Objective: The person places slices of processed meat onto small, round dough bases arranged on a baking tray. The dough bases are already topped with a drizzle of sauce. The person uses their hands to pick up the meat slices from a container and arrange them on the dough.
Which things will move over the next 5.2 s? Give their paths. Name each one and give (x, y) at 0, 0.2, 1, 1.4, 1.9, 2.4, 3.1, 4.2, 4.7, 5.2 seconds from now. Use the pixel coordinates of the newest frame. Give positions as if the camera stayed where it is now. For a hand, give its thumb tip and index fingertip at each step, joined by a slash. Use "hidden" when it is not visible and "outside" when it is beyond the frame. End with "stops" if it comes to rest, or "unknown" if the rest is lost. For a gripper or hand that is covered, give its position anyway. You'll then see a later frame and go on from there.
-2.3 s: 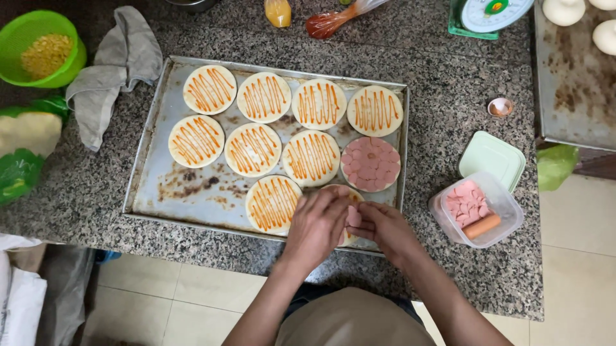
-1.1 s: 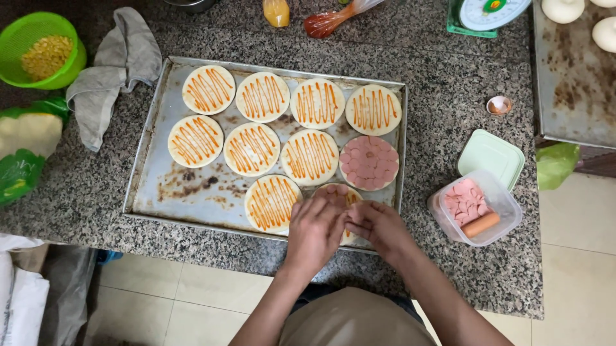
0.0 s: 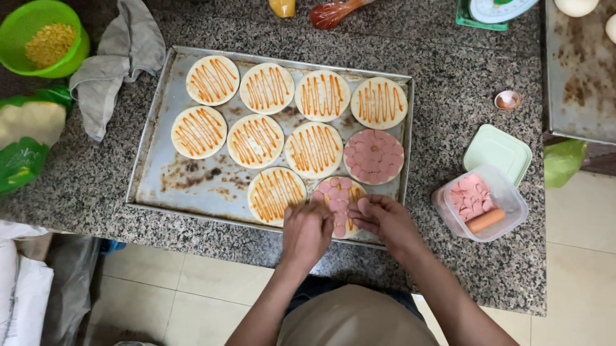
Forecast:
bunch of pink meat slices: (364, 207) (361, 207) (356, 206) (352, 200) (346, 204) (346, 208) (354, 202) (358, 204) hidden hidden
left hand: (333, 219)/(331, 221) (331, 216)/(325, 215) (316, 194)/(316, 194) (324, 197)/(320, 194) (341, 202)/(346, 193) (343, 203)/(344, 197) (316, 203)/(314, 203) (358, 204)/(354, 201) (355, 190)/(350, 190) (354, 187)/(347, 186)
right hand: (359, 201)/(357, 201) (358, 205)/(355, 202) (354, 204)/(347, 195) (350, 197)/(347, 194) (348, 202)/(343, 198) (347, 206)/(342, 201) (359, 201)/(357, 194) (357, 208)/(357, 205) (389, 200)/(379, 202) (389, 199)/(377, 202)

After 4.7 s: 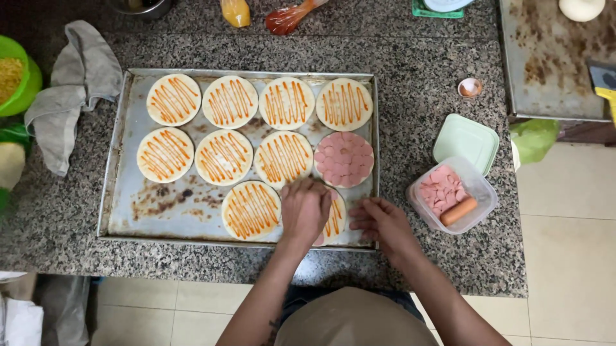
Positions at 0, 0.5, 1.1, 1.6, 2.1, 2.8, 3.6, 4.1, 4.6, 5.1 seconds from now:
bunch of pink meat slices: hidden hidden hidden hidden (432, 181) (388, 203) (372, 212) (375, 212) (371, 209) (371, 209)
left hand: (329, 195)/(324, 197) (329, 192)/(321, 192) (338, 193)/(333, 195) (423, 210)/(418, 193) (426, 207)/(420, 195) (391, 210)/(394, 209) (349, 212)/(346, 215) (340, 199)/(334, 198) (340, 200)/(333, 195) (347, 200)/(338, 197)
right hand: (364, 202)/(355, 204) (364, 201)/(354, 205) (398, 188)/(391, 188) (415, 189)/(416, 175) (438, 184)/(441, 176) (391, 202)/(380, 197) (370, 214)/(366, 202) (375, 211)/(370, 203) (373, 211)/(367, 203) (377, 203)/(367, 203)

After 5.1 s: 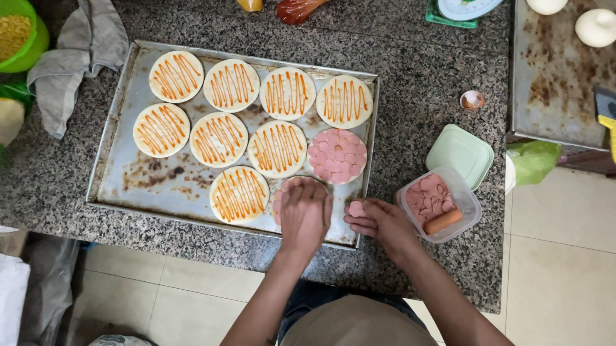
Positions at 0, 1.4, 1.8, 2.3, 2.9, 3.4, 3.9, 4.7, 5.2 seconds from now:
bunch of pink meat slices: (356, 209) (352, 210) (348, 212) (337, 220) (352, 216) (346, 220) (328, 221) hidden hidden
left hand: (332, 196)/(324, 193) (326, 209)/(320, 210) (325, 209)/(315, 198) (332, 223)/(328, 219) (322, 222)/(318, 220) (324, 219)/(314, 209) (323, 228)/(319, 228) (312, 230)/(307, 223) (311, 230)/(306, 221)
right hand: (362, 203)/(353, 202) (353, 216)/(352, 204) (352, 216)/(351, 208) (339, 217)/(336, 211) (349, 216)/(350, 207) (350, 215)/(344, 208) (333, 216)/(326, 208) (343, 213)/(337, 209) (332, 225)/(326, 220)

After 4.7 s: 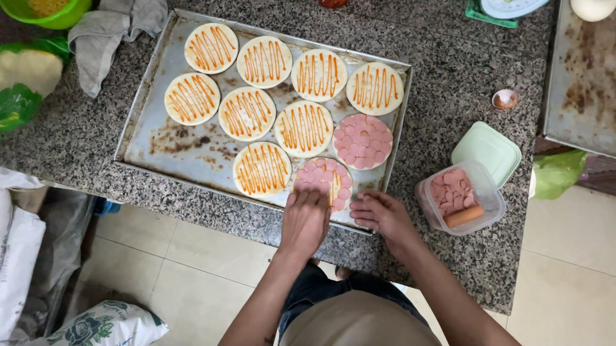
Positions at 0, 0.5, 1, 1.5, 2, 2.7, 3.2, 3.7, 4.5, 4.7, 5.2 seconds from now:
bunch of pink meat slices: hidden hidden hidden hidden hidden hidden (426, 188) (429, 183) (371, 183) (368, 187) (363, 190)
left hand: (330, 211)/(326, 204) (330, 210)/(326, 201) (323, 207)/(319, 204) (373, 202)/(374, 197) (434, 203)/(426, 185) (433, 198)/(426, 177) (431, 207)/(424, 187) (428, 190)/(432, 175) (325, 169)/(323, 173) (340, 180)/(344, 179) (336, 176)/(332, 173)
right hand: (363, 197)/(356, 194) (351, 208)/(345, 202) (339, 214)/(332, 209) (417, 187)/(408, 183) (423, 195)/(430, 184) (427, 199)/(424, 189) (421, 186)/(422, 183) (434, 182)/(429, 171) (372, 178)/(369, 178) (369, 184)/(366, 183) (365, 188)/(362, 187)

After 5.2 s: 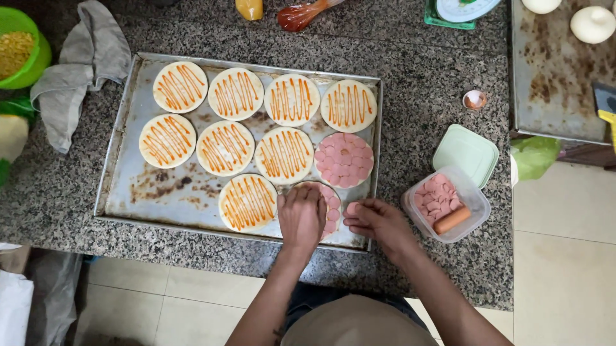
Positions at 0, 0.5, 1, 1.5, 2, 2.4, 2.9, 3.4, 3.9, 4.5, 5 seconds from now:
bunch of pink meat slices: (353, 209) (347, 212) (346, 213) (357, 210) (355, 212) (346, 215) (350, 216) (356, 214) (345, 219) (340, 228) (351, 220)
left hand: (325, 200)/(320, 197) (341, 212)/(338, 206) (341, 216)/(338, 209) (328, 215)/(331, 214) (325, 208)/(317, 204) (333, 211)/(330, 209) (309, 213)/(308, 218) (325, 216)/(318, 216) (328, 215)/(319, 216) (331, 228)/(326, 231) (309, 226)/(309, 230)
right hand: (355, 207)/(352, 205) (346, 203)/(343, 204) (342, 203)/(340, 206) (359, 201)/(354, 206) (357, 207)/(352, 209) (348, 215)/(345, 211) (352, 209)/(345, 208) (355, 213)/(350, 203) (350, 213)/(346, 213) (338, 224)/(335, 220) (352, 214)/(350, 214)

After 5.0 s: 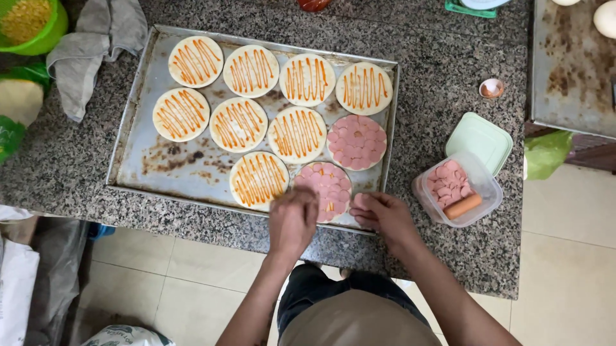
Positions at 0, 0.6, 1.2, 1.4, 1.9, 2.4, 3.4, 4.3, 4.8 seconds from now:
bunch of pink meat slices: (360, 202) (348, 206) (344, 189) (340, 182) (330, 138) (340, 130) (311, 118) hidden hidden
left hand: (318, 205)/(318, 208) (318, 204)/(314, 203) (341, 191)/(345, 176) (336, 183)/(340, 174) (277, 121)/(276, 126) (303, 111)/(299, 115) (306, 118)/(303, 116) (297, 129)/(300, 127) (298, 131)/(301, 127)
right hand: (361, 195)/(359, 196) (351, 204)/(347, 200) (349, 188)/(341, 180) (342, 182)/(336, 173) (328, 137)/(325, 134) (338, 128)/(339, 128) (314, 121)/(317, 120) (328, 124)/(327, 126) (326, 122)/(324, 125)

